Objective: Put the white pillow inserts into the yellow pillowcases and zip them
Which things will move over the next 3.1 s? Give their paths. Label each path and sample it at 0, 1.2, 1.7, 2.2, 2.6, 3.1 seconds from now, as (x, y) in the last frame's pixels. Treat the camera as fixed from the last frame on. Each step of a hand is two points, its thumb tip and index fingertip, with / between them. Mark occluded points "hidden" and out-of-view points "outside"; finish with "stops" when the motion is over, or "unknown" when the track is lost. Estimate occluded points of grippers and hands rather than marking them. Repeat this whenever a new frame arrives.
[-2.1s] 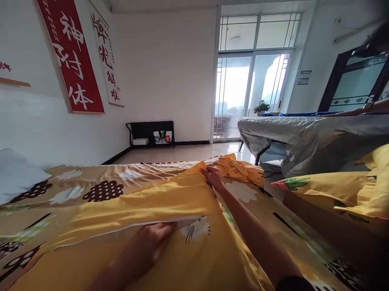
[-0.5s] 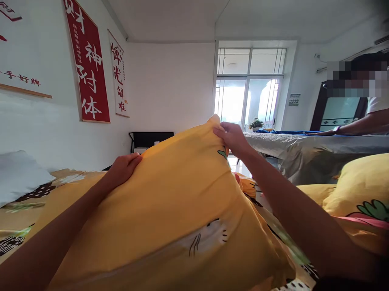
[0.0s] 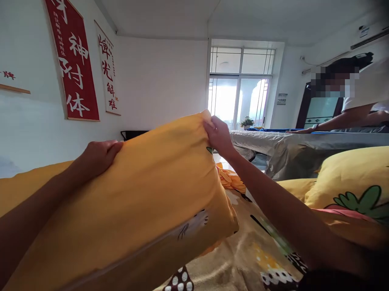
yellow pillowcase with pillow inside: (131, 206) (158, 202) (154, 206) (149, 211) (160, 203) (160, 219)
left hand: (121, 146)/(115, 159) (171, 120)/(168, 122) (187, 121)/(180, 128) (200, 125)/(189, 132) (186, 118)/(180, 123) (186, 144)/(186, 141)
right hand: (205, 120)/(215, 127) (236, 211)/(233, 221) (232, 216)/(226, 221) (219, 226)/(223, 229) (200, 239)/(200, 241) (210, 265)/(206, 247)

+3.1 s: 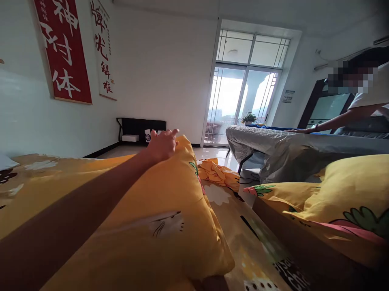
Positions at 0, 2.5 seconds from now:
yellow pillowcase with pillow inside: (134, 222) (100, 227)
right hand: (189, 274)/(187, 252) (187, 221)/(196, 222)

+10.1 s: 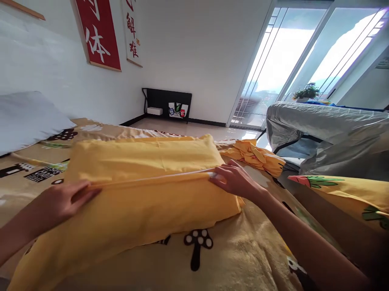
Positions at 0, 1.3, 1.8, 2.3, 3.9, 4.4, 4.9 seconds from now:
yellow pillowcase with pillow inside: (143, 194) (173, 187) (181, 204) (183, 200) (182, 181) (183, 189) (187, 187)
right hand: (211, 179)/(214, 177) (236, 154)/(242, 160) (222, 181)/(225, 188) (221, 183)/(219, 184) (203, 164)/(198, 158) (225, 168)/(219, 168) (243, 157)/(239, 160)

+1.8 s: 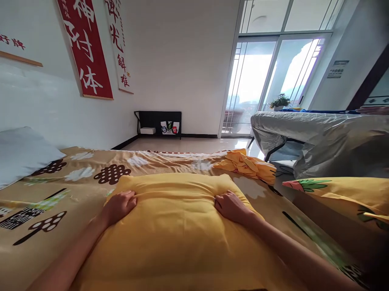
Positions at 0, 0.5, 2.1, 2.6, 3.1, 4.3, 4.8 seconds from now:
yellow pillowcase with pillow inside: (176, 230) (177, 226) (176, 202) (180, 210) (183, 209) (186, 232) (183, 232)
left hand: (136, 197)/(132, 203) (157, 201)/(156, 201) (161, 177)/(161, 179) unknown
right hand: (216, 198)/(221, 205) (215, 201)/(213, 202) (196, 182)/(191, 175) (219, 182)/(215, 182) (234, 170)/(231, 172) (238, 207)/(231, 206) (247, 210)/(239, 211)

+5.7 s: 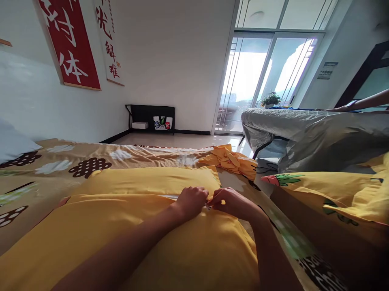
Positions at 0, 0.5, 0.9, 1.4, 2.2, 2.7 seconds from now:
yellow pillowcase with pillow inside: (149, 226) (148, 225) (149, 222) (145, 226) (150, 218) (155, 220)
left hand: (203, 201)/(203, 201) (202, 201)/(205, 201) (203, 202)/(206, 200) (207, 201)/(211, 202) (206, 198)/(200, 200) (195, 197)/(190, 196)
right hand: (215, 207)/(205, 208) (213, 204)/(207, 206) (210, 202)/(213, 204) (207, 203)/(213, 202) (209, 201)/(214, 200) (208, 200)/(208, 198)

